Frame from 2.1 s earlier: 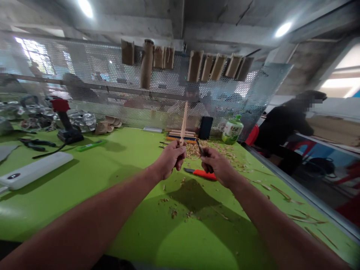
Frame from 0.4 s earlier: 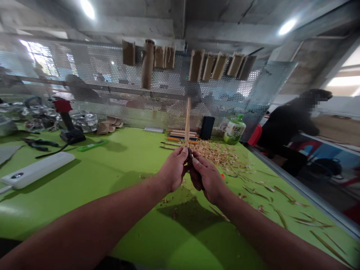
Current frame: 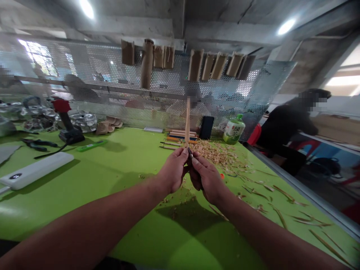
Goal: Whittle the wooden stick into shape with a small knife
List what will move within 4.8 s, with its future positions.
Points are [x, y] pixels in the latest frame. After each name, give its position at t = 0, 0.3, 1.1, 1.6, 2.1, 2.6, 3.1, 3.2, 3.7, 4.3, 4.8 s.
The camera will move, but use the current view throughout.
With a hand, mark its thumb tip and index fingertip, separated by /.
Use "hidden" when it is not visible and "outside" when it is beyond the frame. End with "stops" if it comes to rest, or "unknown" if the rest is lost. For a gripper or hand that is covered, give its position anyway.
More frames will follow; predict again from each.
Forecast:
carved wooden stick: [187, 133] [188, 134] [191, 133] [189, 133] [191, 134] [188, 133] [196, 134] [193, 133] [189, 138] [186, 155] [186, 153]
small dark carving knife: [195, 164] [195, 164] [196, 164] [196, 163] [197, 161] [196, 163] [199, 162] [202, 160] [206, 159] [209, 155] [197, 160]
left hand: [190, 149]/[191, 153] [193, 150]/[193, 155] [194, 150]/[195, 154] [193, 148]/[195, 153] [194, 151]/[196, 154] [194, 148]/[195, 153] [199, 151]/[200, 156] [197, 150]/[199, 155] [195, 153]/[195, 157] [189, 159]/[186, 161] [193, 148]/[193, 151]
right hand: [192, 159]/[191, 165] [192, 158]/[192, 166] [193, 159]/[193, 167] [194, 158]/[194, 167] [195, 157]/[192, 162] [195, 157]/[196, 167] [198, 156]/[197, 165] [200, 155]/[199, 163] [194, 156]/[200, 165] [206, 151]/[206, 158] [193, 157]/[198, 168]

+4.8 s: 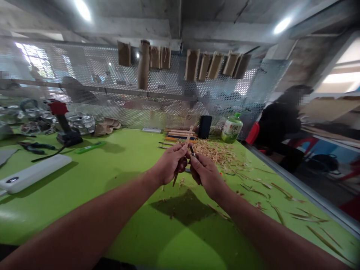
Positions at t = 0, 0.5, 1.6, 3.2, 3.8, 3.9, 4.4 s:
carved wooden stick: [184, 153] [187, 154] [190, 154] [190, 157] [187, 159] stops
small dark carving knife: [195, 159] [196, 160] [197, 160] [209, 156] [208, 156] [208, 156] [211, 156]
left hand: [190, 148]/[191, 150] [192, 150]/[195, 151] [197, 152]/[198, 156] [202, 158]/[203, 152] [198, 162]/[201, 157] [198, 162]/[201, 158] [198, 160]/[197, 161]
right hand: [191, 156]/[196, 167] [192, 155]/[197, 167] [194, 156]/[196, 168] [196, 154]/[197, 157] [196, 155]/[200, 161] stops

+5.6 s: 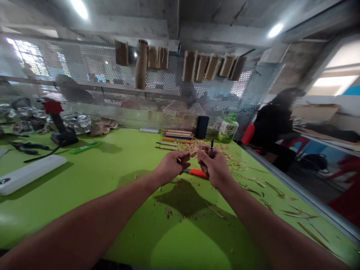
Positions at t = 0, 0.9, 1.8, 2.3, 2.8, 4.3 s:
carved wooden stick: [186, 157] [193, 162] [191, 159] [191, 160] [190, 160] [183, 150]
small dark carving knife: [211, 154] [207, 155] [204, 157] [206, 156] [205, 158] [195, 156]
left hand: [191, 164]/[193, 158] [193, 174]/[191, 172] [197, 165]/[192, 171] [197, 162]/[194, 168] [197, 160]/[191, 167] [189, 151]/[188, 155]
right hand: [198, 150]/[198, 152] [192, 157]/[196, 157] [191, 159]/[195, 163] [194, 154]/[195, 161] [192, 157]/[192, 159] [191, 156]/[191, 163]

